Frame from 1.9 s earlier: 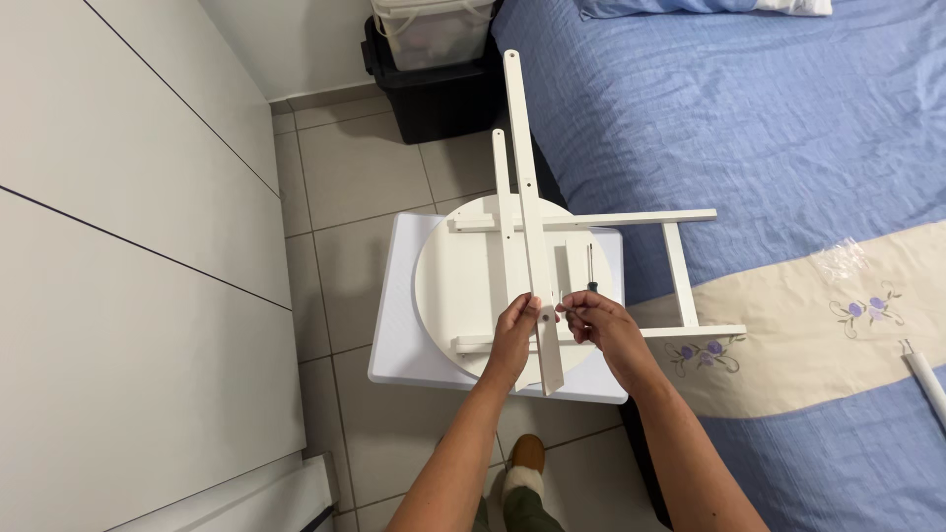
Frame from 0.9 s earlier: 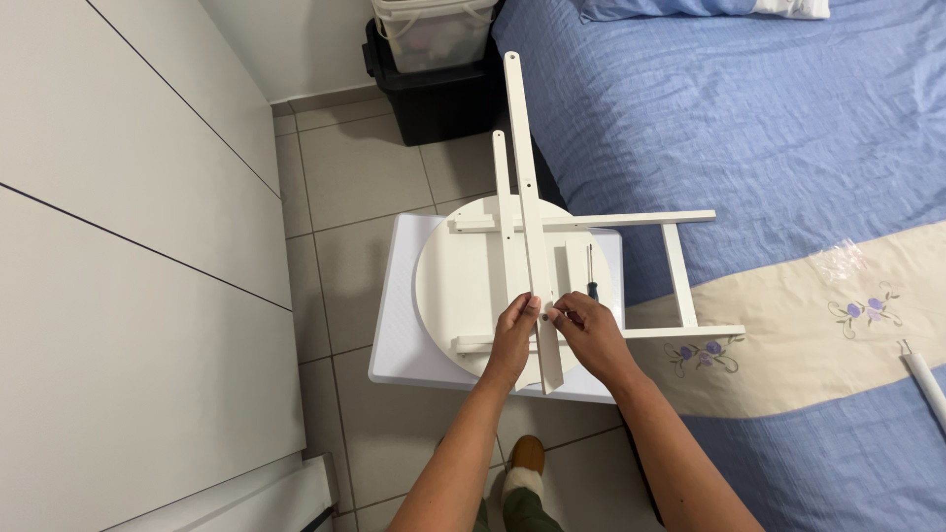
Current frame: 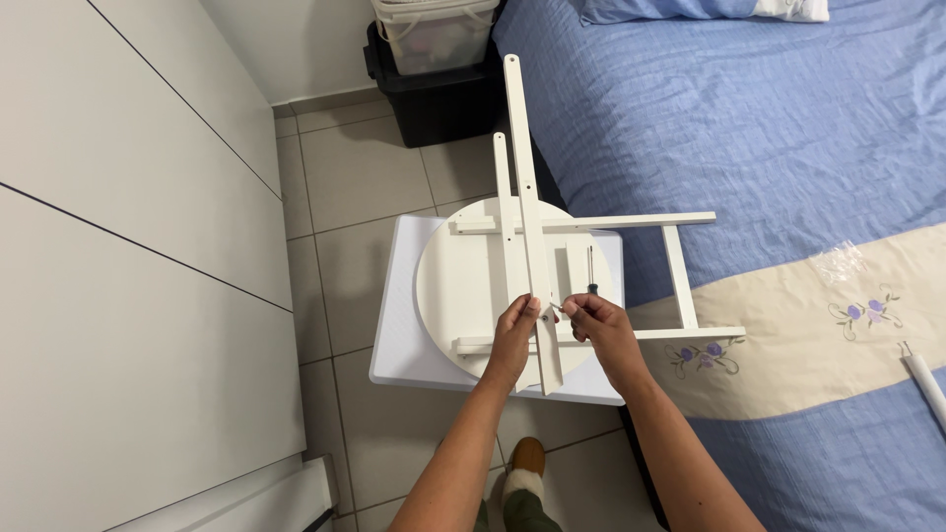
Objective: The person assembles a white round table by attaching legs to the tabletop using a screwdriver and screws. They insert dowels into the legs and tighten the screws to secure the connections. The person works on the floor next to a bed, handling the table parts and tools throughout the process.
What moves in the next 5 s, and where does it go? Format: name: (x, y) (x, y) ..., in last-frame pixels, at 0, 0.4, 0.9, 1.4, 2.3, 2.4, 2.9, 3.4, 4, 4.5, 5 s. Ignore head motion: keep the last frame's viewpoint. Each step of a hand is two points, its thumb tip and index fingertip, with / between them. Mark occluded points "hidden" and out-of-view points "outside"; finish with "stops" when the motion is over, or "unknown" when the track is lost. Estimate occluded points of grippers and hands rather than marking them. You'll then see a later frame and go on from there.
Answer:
left hand: (535, 297)/(551, 307) (535, 298)/(547, 304) (536, 297)/(547, 302) (532, 297)/(543, 299) (543, 303)/(548, 303) (544, 301)/(549, 306) (528, 294)/(531, 274) (524, 297)/(531, 290) (526, 295)/(535, 290) (524, 296)/(532, 290) (523, 295)/(527, 288)
right hand: (567, 303)/(560, 310) (560, 309)/(555, 316) (559, 308)/(554, 316) (554, 312)/(553, 317) (562, 292)/(554, 296) (560, 296)/(553, 296) (553, 311)/(550, 309) (542, 317)/(540, 316) stops

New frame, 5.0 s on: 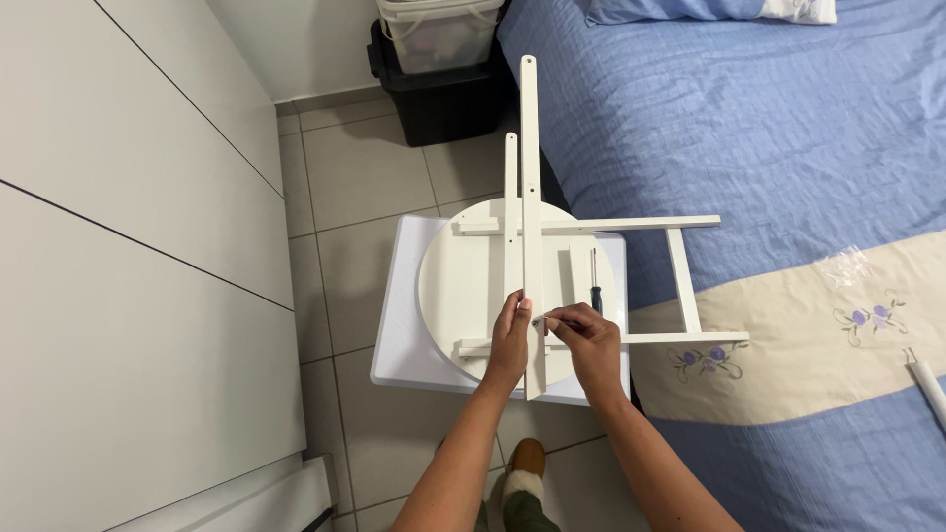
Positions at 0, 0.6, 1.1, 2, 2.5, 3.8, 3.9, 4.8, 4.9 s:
left hand: (526, 300)/(531, 293) (527, 301)/(534, 292) (528, 301)/(536, 297) (532, 301)/(541, 296) (533, 299)/(542, 299) (524, 300)/(536, 317) (521, 296)/(531, 324) (524, 303)/(546, 309) (517, 301)/(543, 315)
right hand: (549, 322)/(547, 319) (547, 328)/(546, 324) (546, 327)/(544, 323) (551, 321)/(549, 318) (547, 317)/(555, 326) (560, 309)/(558, 311) (559, 310)/(552, 312) (524, 306)/(532, 297) (518, 297)/(527, 293)

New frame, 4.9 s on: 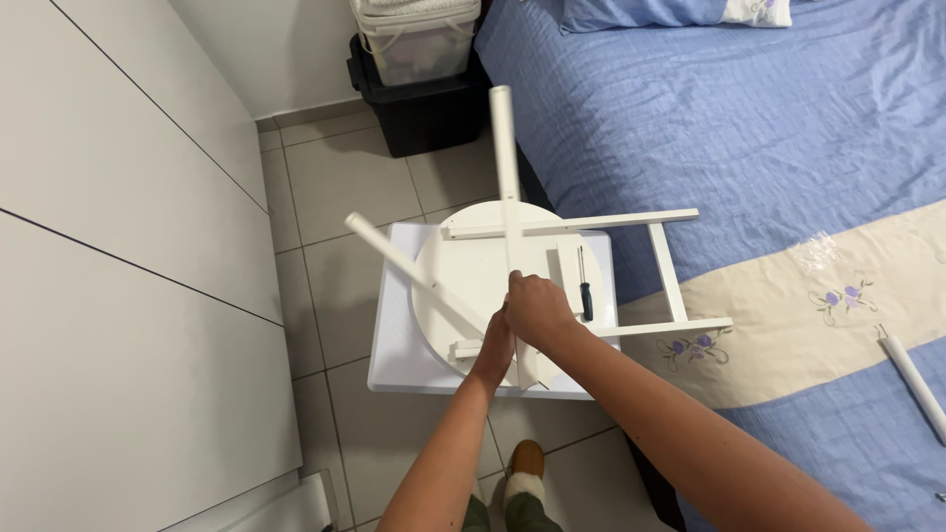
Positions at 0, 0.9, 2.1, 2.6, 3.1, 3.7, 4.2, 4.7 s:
white wooden leg frame with pivoting legs: (514, 241) (555, 253) (497, 250) (490, 246) (504, 263) (472, 255) stops
small metal Allen key: hidden (549, 310) (518, 318) (525, 321) (532, 325) (482, 321) (475, 301) (492, 307)
metal screw: hidden (541, 326) (515, 335) (523, 340) (531, 346) (474, 335) (473, 340) (472, 344)
left hand: (510, 299)/(536, 312) (535, 298)/(548, 338) (488, 279)/(517, 307) (486, 284)/(520, 303) (500, 288)/(531, 318) (458, 275)/(483, 309) (458, 273)/(474, 327) (456, 286)/(483, 317)
right hand: (511, 295)/(519, 291) (548, 304)/(551, 313) (517, 313)/(524, 321) (508, 317)/(516, 322) (534, 326)/(535, 331) (484, 318)/(486, 327) (468, 310)/(471, 321) (494, 302)/(486, 318)

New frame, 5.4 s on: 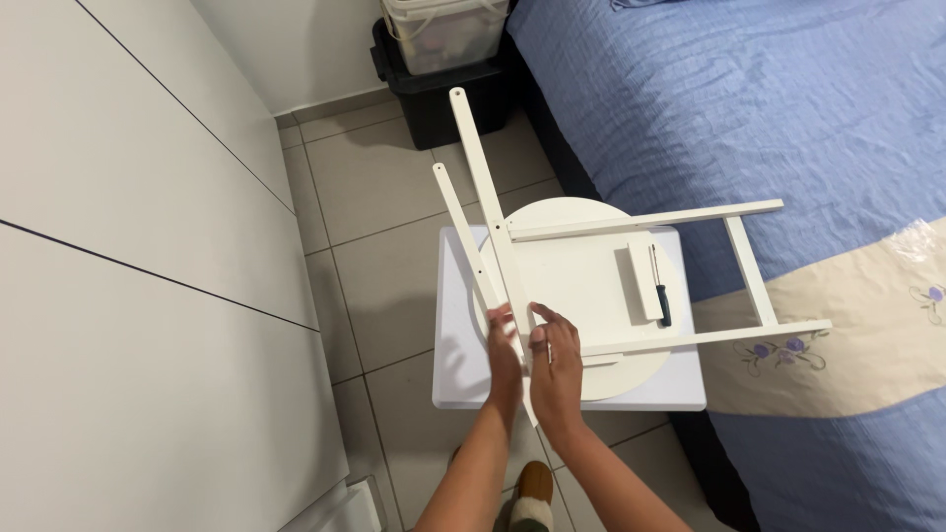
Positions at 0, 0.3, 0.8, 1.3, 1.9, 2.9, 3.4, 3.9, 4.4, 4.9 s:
small metal Allen key: hidden hidden hidden (573, 324) (558, 341) (557, 344) (560, 350) (556, 347) stops
left hand: (490, 317)/(512, 310) (512, 326)/(491, 295) (502, 284)/(523, 297) (510, 300)/(538, 336) (510, 292)/(543, 327) (518, 301)/(542, 337) (526, 322)/(546, 351) (528, 324)/(549, 354) (531, 323)/(546, 362) (529, 321)/(548, 353)
right hand: (537, 327)/(532, 342) (527, 332)/(524, 351) (530, 326)/(524, 334) (577, 311)/(562, 326) (568, 327)/(560, 340) (562, 332)/(553, 346) (563, 341)/(553, 355) (563, 337)/(556, 346) (555, 333)/(552, 352) (557, 328)/(561, 350)

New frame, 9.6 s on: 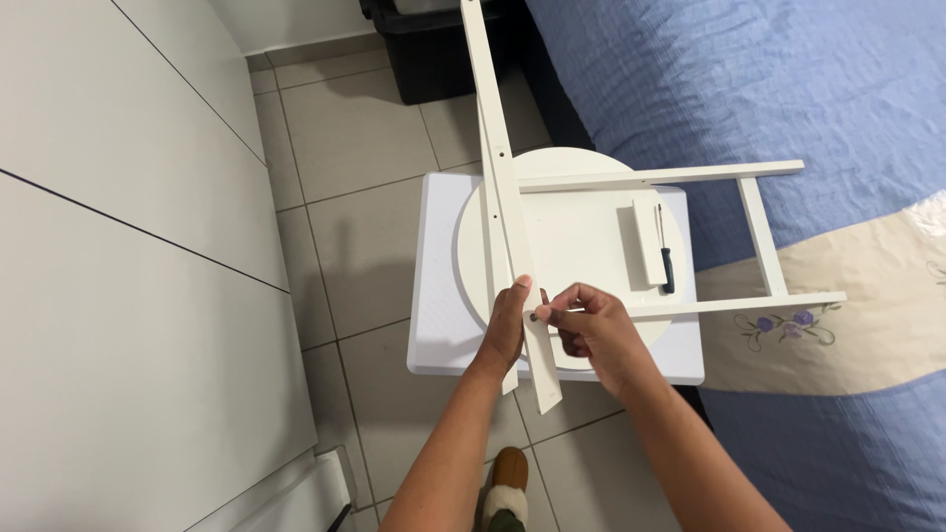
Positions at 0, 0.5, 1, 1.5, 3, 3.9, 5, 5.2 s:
small metal Allen key: (559, 310) (557, 312) (551, 309) (539, 302) (529, 319) (516, 300) (528, 326) (534, 327)
left hand: (523, 275)/(543, 307) (522, 276)/(543, 311) (519, 276)/(539, 304) (518, 279)/(542, 303) (511, 269)/(541, 318) (510, 271)/(529, 307) (508, 258)/(530, 301) (509, 256)/(525, 303)
right hand: (541, 309)/(560, 314) (568, 295)/(555, 318) (565, 287)/(549, 307) (541, 272)/(541, 297) (528, 315)/(534, 292) (522, 318)/(512, 298) (522, 335)/(530, 319) (538, 344)/(533, 320)

